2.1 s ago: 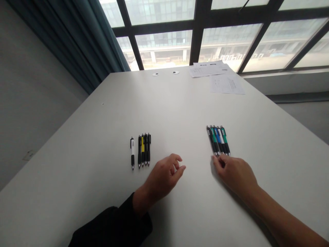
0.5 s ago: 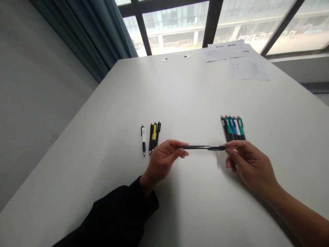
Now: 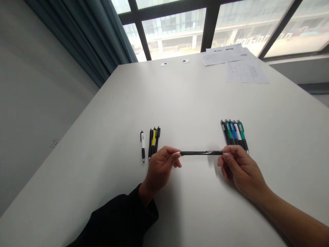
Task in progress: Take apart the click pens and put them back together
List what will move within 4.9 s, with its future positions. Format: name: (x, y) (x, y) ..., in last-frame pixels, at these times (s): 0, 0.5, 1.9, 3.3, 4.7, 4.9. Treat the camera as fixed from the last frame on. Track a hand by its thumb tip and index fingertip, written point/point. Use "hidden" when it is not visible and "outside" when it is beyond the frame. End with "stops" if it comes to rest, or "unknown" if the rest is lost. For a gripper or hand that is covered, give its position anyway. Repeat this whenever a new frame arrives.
black click pen: (201, 153) (201, 158) (198, 159) (190, 174) stops
silver pen tip cone: (180, 153) hidden hidden (211, 175) stops
left hand: (180, 153)/(180, 154) (178, 153)/(177, 169) (203, 174)/(201, 164) (201, 178)/(200, 174) (198, 177)/(194, 178) (199, 178)/(194, 179)
right hand: (223, 153)/(222, 153) (223, 154)/(224, 169) (209, 183)/(217, 193) (211, 176)/(217, 189) (209, 176)/(207, 177) (208, 179)/(209, 180)

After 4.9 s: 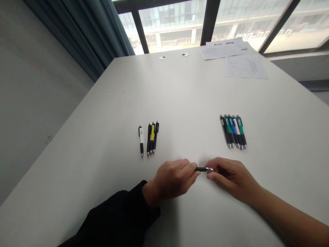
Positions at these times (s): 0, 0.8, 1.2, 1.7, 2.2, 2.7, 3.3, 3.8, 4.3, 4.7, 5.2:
black click pen: (190, 168) (190, 168) (188, 165) (186, 162) (179, 165) (176, 167) stops
silver pen tip cone: (209, 169) (210, 169) (212, 166) (211, 168) (209, 173) (210, 162) (209, 163) (209, 163) (212, 161) stops
left hand: (197, 172)/(193, 173) (197, 171)/(192, 173) (196, 169)/(192, 171) (192, 167)/(201, 162) (198, 172)/(190, 173) (195, 169)/(193, 171) (195, 170)/(192, 173) (195, 171)/(192, 173) (196, 171)/(191, 174) (195, 171)/(191, 174) (197, 173)/(189, 177)
right hand: (207, 173)/(208, 174) (207, 172)/(208, 174) (210, 170)/(207, 166) (209, 172)/(206, 169) (208, 176)/(202, 173) (213, 165)/(205, 158) (215, 164)/(205, 160) (211, 166)/(202, 160) (213, 163)/(212, 162) (212, 164)/(205, 159) (210, 178)/(205, 174)

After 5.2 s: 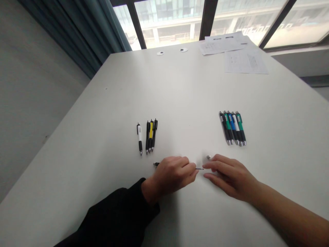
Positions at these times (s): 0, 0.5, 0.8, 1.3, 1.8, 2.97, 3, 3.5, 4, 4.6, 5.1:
black click pen: (175, 166) (175, 166) (175, 166) (175, 167) (176, 168) (185, 166) (186, 168) (207, 170) stops
small pen spring: (200, 169) (214, 155) (209, 155) stops
thin ink refill: (198, 169) (198, 169) (199, 170) (198, 170) (200, 173) (207, 160) stops
left hand: (197, 170)/(189, 174) (198, 171)/(188, 173) (198, 171)/(188, 174) (197, 171)/(188, 173) (200, 174)/(189, 176) (196, 172)/(206, 162) (197, 173)/(208, 163) (199, 181)/(197, 171) (196, 176)/(194, 172) (184, 158)/(176, 167) (197, 177)/(191, 173)
right hand: (209, 175)/(204, 171) (220, 160)/(218, 161) (216, 156)/(213, 156) (217, 157)/(213, 156) (212, 175)/(206, 176) (222, 175)/(217, 168) (220, 179)/(215, 170) (227, 172)/(223, 173) (227, 171)/(222, 171) (230, 162)/(229, 163) (225, 162)/(218, 161)

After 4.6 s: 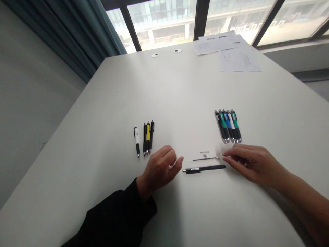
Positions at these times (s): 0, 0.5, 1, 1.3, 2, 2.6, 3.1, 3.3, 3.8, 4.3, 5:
black click pen: (205, 169) (205, 169) (206, 163) (200, 155) (203, 158) (203, 157) (204, 160) (204, 159) (198, 150) (193, 147) (195, 149)
small pen spring: (205, 152) (205, 152) (205, 152) (205, 152) (205, 152) (205, 152) (205, 152) (205, 152) (205, 152) (210, 149) (219, 146)
thin ink refill: (204, 159) (204, 159) (211, 153) (225, 148) (240, 146) (232, 152) (226, 156) hidden hidden hidden hidden
left hand: (181, 158)/(174, 167) (195, 177)/(188, 173) (188, 167)/(189, 168) (185, 159)/(186, 161) (185, 160)/(187, 163) (188, 161)/(188, 163) (190, 165)/(188, 166) (189, 162)/(187, 163) (184, 155)/(185, 157) (180, 151)/(181, 151) (180, 152)/(182, 152)
right hand: (226, 160)/(225, 161) (221, 160)/(215, 159) (229, 154)/(230, 158) (246, 148)/(246, 147) (250, 131)/(252, 136) unknown

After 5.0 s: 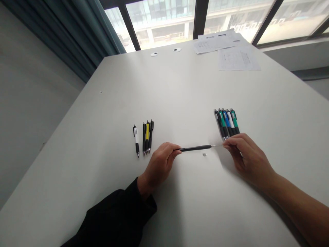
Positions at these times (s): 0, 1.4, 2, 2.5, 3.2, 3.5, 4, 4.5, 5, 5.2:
black click pen: (194, 148) (195, 149) (196, 150) (198, 152) (198, 152) (199, 153) (200, 155) (202, 157) stops
silver pen tip cone: (205, 155) (205, 154) (220, 148) (218, 150) (217, 150) (218, 153) (219, 152) (221, 156) (221, 159) (220, 160)
left hand: (180, 151)/(182, 151) (181, 151)/(183, 151) (182, 152)/(183, 152) (182, 153)/(183, 152) (183, 154)/(185, 154) (183, 155)/(185, 155) (183, 154)/(185, 160) (187, 159)/(188, 158) stops
right hand: (228, 146)/(224, 146) (205, 157)/(209, 157) (221, 150)/(219, 146) (220, 153)/(217, 149) (219, 152)/(216, 148) (219, 155)/(216, 153) (221, 153)/(217, 151) (220, 153)/(226, 167) (221, 155)/(221, 165) (220, 155)/(225, 169)

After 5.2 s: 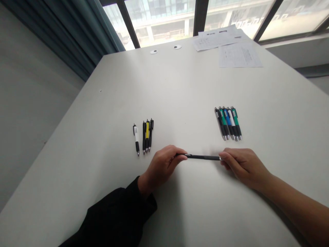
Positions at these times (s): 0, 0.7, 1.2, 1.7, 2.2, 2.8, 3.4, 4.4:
black click pen: (202, 157) (194, 159) (201, 157) (200, 159) (196, 146) (215, 124) stops
silver pen tip cone: (221, 158) (211, 173) (203, 186) (204, 187) (205, 164) (219, 138) stops
left hand: (186, 156)/(187, 155) (185, 148)/(179, 137) (201, 140)/(200, 128) (200, 141)/(199, 132) (194, 135)/(186, 124) (193, 137)/(187, 132) (195, 139)/(188, 134) (153, 133)/(150, 133)
right hand: (221, 154)/(226, 167) (208, 169)/(205, 188) (203, 174)/(197, 168) (203, 175)/(197, 170) (206, 168)/(210, 177) (218, 140)/(223, 148) (219, 141)/(226, 149) (215, 149)/(228, 158)

